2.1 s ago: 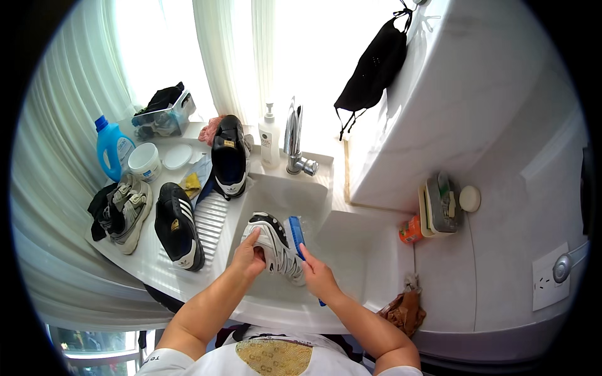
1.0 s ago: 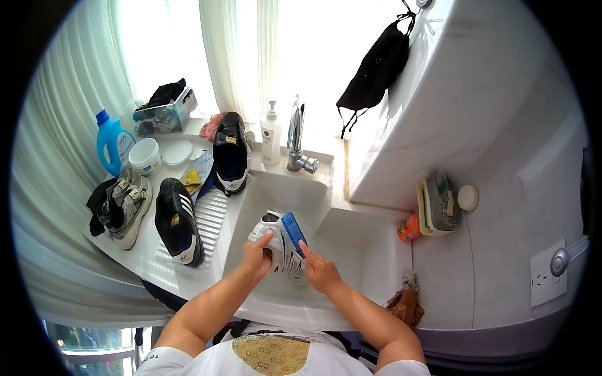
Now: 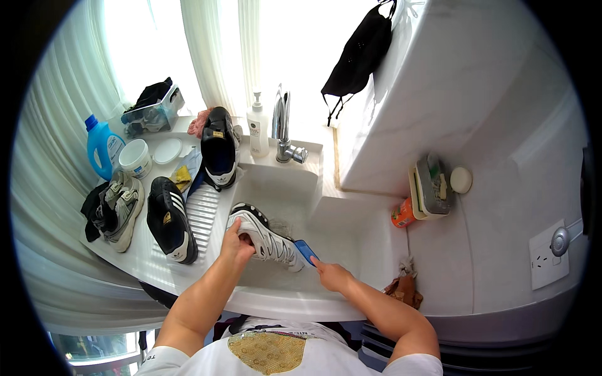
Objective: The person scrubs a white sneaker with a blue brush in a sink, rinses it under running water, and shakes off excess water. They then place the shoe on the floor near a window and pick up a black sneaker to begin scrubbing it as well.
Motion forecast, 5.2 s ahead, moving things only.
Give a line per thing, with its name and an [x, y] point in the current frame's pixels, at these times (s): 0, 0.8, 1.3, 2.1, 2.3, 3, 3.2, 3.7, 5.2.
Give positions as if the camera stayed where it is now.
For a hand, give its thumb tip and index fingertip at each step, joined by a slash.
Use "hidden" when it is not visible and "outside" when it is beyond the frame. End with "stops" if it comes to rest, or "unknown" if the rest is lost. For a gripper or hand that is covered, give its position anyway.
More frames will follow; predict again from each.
white sneaker: [266, 239] [267, 236] [283, 254] [280, 247] [279, 247] [279, 242] [295, 253] [288, 252] [294, 253]
blue scrub brush: [309, 255] [299, 251] [305, 246] [333, 247] [346, 259] [308, 258] [349, 263] [305, 248] [349, 264]
left hand: [238, 216]/[247, 215] [268, 231]/[263, 230] [270, 246]/[279, 247] [275, 241]/[280, 244] [280, 251]/[280, 254] [279, 242]/[282, 248] [271, 247]/[280, 251] [274, 248]/[277, 250] [271, 246]/[275, 247]
right hand: [322, 271]/[314, 258] [312, 265]/[306, 251] [312, 268]/[308, 252] [336, 264]/[335, 248] [346, 270]/[345, 258] [314, 275]/[314, 261] [349, 277]/[351, 266] [305, 268]/[302, 252] [348, 277]/[349, 263]

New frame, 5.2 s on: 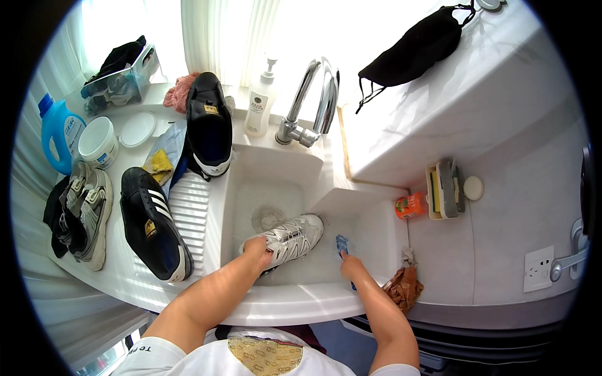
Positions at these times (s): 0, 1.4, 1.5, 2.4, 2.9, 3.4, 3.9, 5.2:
white sneaker: [287, 241] [293, 250] [290, 250] [295, 235] [296, 240] [272, 240] [270, 239] [276, 248]
blue scrub brush: [343, 250] [312, 243] [334, 239] [347, 190] [311, 181] [307, 230] [279, 203] [292, 227]
left hand: [263, 235]/[265, 234] [284, 239]/[290, 241] [280, 239]/[284, 242] [273, 249]/[283, 242] [269, 259]/[250, 227] [262, 214]/[250, 193] [254, 197]/[249, 190] [254, 246]/[261, 199]
right hand: [343, 263]/[342, 248] [321, 272]/[316, 252] [337, 265]/[333, 245] [321, 213]/[347, 198] [302, 230]/[310, 201] [318, 243]/[317, 233] [285, 233]/[284, 210] [308, 253]/[301, 234]

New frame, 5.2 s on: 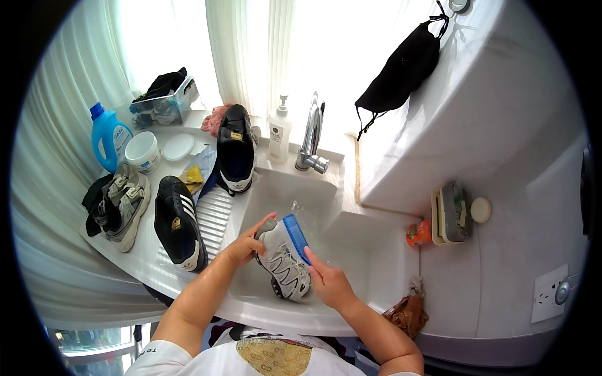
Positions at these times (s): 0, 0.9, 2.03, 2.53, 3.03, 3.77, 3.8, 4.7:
white sneaker: [284, 260] [280, 264] [279, 259] [276, 252] [290, 250] [287, 242] stops
blue scrub brush: [299, 243] [290, 251] [317, 267] [293, 261] [325, 262] [318, 259] [318, 258] [296, 236]
left hand: [263, 255]/[277, 216] [270, 219]/[274, 225] [259, 221]/[257, 218] [269, 216]/[261, 214] [307, 226]/[303, 213] [274, 241]/[280, 242] [274, 241]/[281, 243] [279, 248]/[283, 249]
right hand: [311, 268]/[307, 250] [304, 274]/[302, 254] [320, 278]/[319, 268] [305, 280]/[300, 265] [329, 274]/[329, 261] [323, 273]/[321, 261] [322, 273]/[321, 259] [306, 259]/[299, 243]

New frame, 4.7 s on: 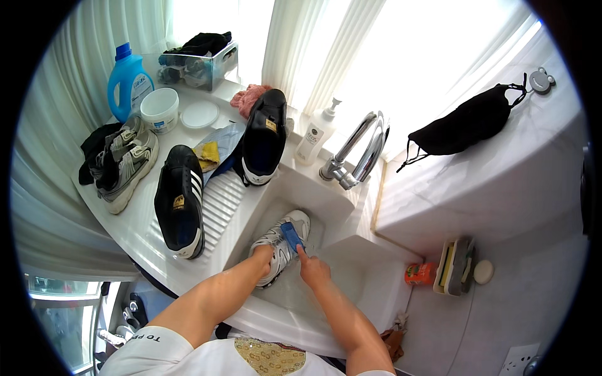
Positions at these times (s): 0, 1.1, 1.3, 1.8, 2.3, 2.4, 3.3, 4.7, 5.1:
blue scrub brush: [295, 241] [290, 244] [306, 239] [291, 261] [293, 249] [290, 260] [305, 236] [311, 290] [321, 303]
left hand: [274, 247]/[277, 248] [278, 251]/[280, 253] [277, 253]/[279, 254] [277, 253]/[279, 254] [278, 252]/[280, 254] [280, 250]/[283, 251] [267, 234]/[271, 240] [280, 275]/[284, 270] [296, 262]/[296, 258]
right hand: [299, 266]/[297, 249] [300, 265]/[296, 247] [310, 265]/[309, 247] [299, 281]/[297, 264] [300, 272]/[298, 255] [294, 283]/[293, 266] [303, 265]/[305, 246] [327, 316]/[320, 297] [338, 322]/[332, 309]

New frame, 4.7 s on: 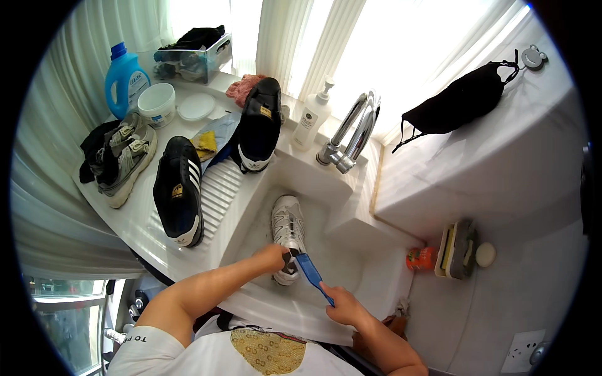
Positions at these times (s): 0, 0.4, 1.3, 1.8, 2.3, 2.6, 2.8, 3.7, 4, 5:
white sneaker: [288, 235] [288, 229] [291, 242] [292, 242] [297, 255] [308, 243] [298, 236] [288, 238] [289, 238] [301, 241]
blue scrub brush: [312, 275] [323, 289] [331, 288] [305, 272] [324, 267] [326, 269] [323, 268] [299, 263] [307, 255] [310, 265]
left hand: [281, 261]/[286, 257] [297, 248]/[297, 244] [294, 239]/[287, 239] [301, 244]/[294, 245] [321, 240]/[318, 235] [306, 236]/[285, 224] [304, 240]/[277, 236] [296, 245]/[264, 222] [297, 241]/[273, 236] [291, 234]/[278, 229]
right hand: [329, 302]/[321, 282] [340, 308]/[334, 295] [344, 301]/[350, 302] [316, 283]/[321, 284] [330, 271]/[330, 271] [323, 270]/[323, 273] [308, 262]/[308, 273] [298, 267]/[303, 259] [305, 259]/[310, 249] [310, 271]/[310, 264]

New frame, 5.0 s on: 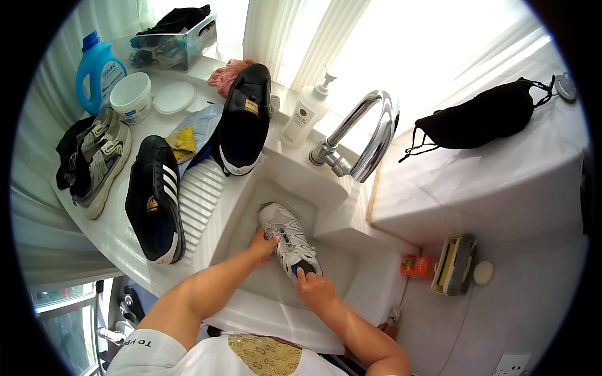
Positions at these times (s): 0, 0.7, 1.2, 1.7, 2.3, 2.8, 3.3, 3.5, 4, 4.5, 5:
blue scrub brush: [300, 270] [298, 267] [305, 252] hidden hidden hidden [301, 268] [301, 266] [301, 260] [297, 271] [303, 266]
left hand: [279, 235]/[265, 229] [275, 229]/[281, 243] [279, 232]/[286, 244] [277, 233]/[283, 243] [285, 237]/[290, 248] [285, 237]/[289, 245] [283, 238]/[288, 246] [285, 238]/[290, 247] [281, 238]/[288, 247] [277, 229]/[291, 240] [260, 214]/[286, 221]
right hand: [300, 277]/[300, 269] [303, 280]/[305, 281] [298, 261]/[300, 262] [289, 261]/[292, 255] [297, 269]/[300, 267] [302, 267]/[304, 266] [303, 279]/[305, 279] [299, 260]/[303, 259] [302, 269]/[303, 267] [298, 280]/[300, 275] [302, 270]/[301, 258]

